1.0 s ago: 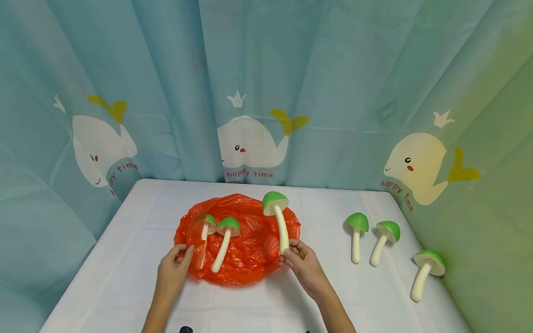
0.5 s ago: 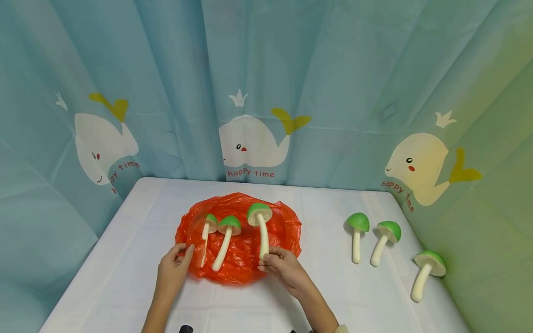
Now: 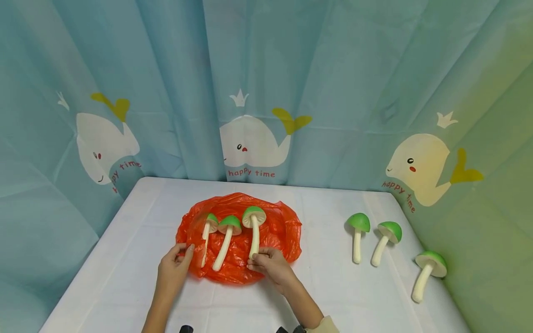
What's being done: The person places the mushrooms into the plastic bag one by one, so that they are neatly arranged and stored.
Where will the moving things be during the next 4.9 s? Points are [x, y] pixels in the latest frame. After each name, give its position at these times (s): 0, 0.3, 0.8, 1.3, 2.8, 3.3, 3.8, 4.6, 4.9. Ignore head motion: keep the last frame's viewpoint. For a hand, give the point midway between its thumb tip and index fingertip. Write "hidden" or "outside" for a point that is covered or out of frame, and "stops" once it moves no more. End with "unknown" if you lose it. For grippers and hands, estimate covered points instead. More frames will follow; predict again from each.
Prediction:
green-capped toy mushroom: [255, 228] [253, 233] [253, 238] stops
left hand: [192, 248] [191, 248] [191, 247] [192, 247] [181, 244] stops
right hand: [250, 256] [247, 261] [246, 266] [247, 267] [243, 270] [257, 264] [300, 248] [359, 255] [360, 256]

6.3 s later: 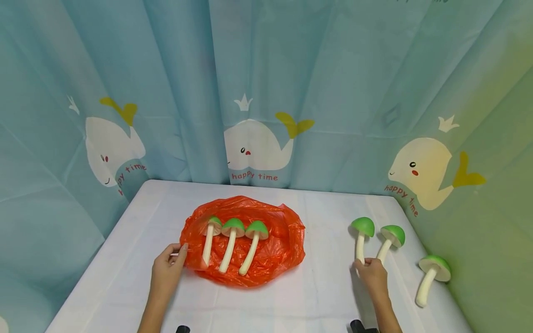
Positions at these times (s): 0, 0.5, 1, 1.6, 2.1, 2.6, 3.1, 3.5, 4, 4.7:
green-capped toy mushroom: [361, 236] [364, 225] [357, 222] [353, 221] [351, 217] [350, 219] [338, 221] [336, 220] [337, 220] [332, 218]
right hand: [361, 264] [357, 247] [355, 244] [352, 243] [349, 240] [348, 241] [339, 245] [334, 247] [334, 246] [329, 246]

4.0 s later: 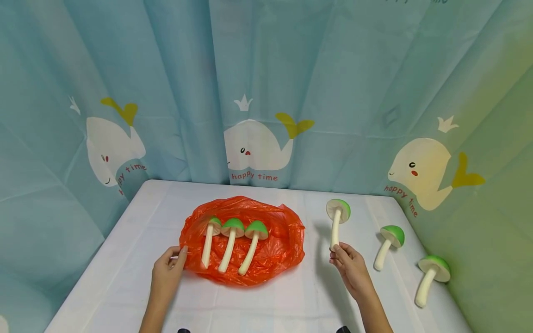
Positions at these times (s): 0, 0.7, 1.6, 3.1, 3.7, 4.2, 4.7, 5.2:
green-capped toy mushroom: [336, 219] [331, 218] [307, 219] [275, 237] [276, 237] [273, 244] stops
right hand: [334, 246] [329, 246] [301, 254] [262, 265] [266, 265] [259, 270] [257, 273] [258, 275]

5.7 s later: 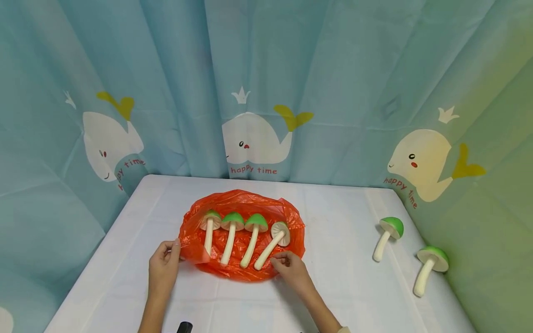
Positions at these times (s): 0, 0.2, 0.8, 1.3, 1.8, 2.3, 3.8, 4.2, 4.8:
green-capped toy mushroom: [386, 235] [386, 235] [386, 235] [386, 235] [385, 234] [391, 236] [355, 212] [348, 212] [329, 211]
right hand: [272, 260] [288, 253] [368, 246] [387, 253] [379, 255] [380, 257] [346, 235] [341, 235] [323, 235]

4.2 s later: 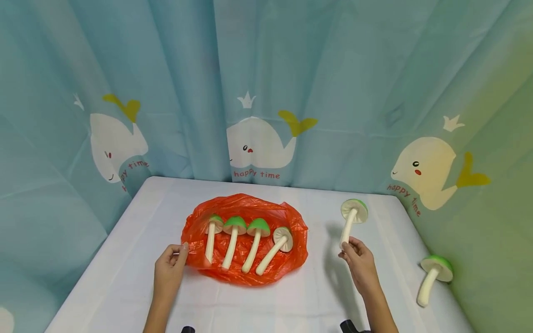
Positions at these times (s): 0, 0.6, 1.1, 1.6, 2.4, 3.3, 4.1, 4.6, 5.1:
green-capped toy mushroom: [351, 217] [333, 216] [320, 212] [275, 216] [220, 241] [207, 247] [205, 247] [204, 250] [204, 252]
right hand: [343, 241] [326, 241] [313, 239] [276, 246] [238, 266] [221, 266] [218, 267] [217, 273] [217, 275]

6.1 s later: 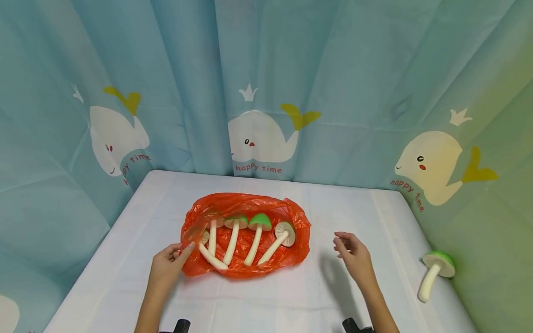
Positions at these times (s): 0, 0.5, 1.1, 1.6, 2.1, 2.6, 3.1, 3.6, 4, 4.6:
green-capped toy mushroom: [434, 271] [434, 271] [434, 270] [433, 268] [433, 258] [406, 240] [388, 230] [359, 218] [340, 213] [284, 212]
left hand: [187, 245] [175, 236] [175, 234] [176, 236] stops
right hand: [335, 238] [419, 267] [426, 296] [421, 288] [420, 273] [399, 258] [382, 251] [354, 245] [333, 240] [290, 246]

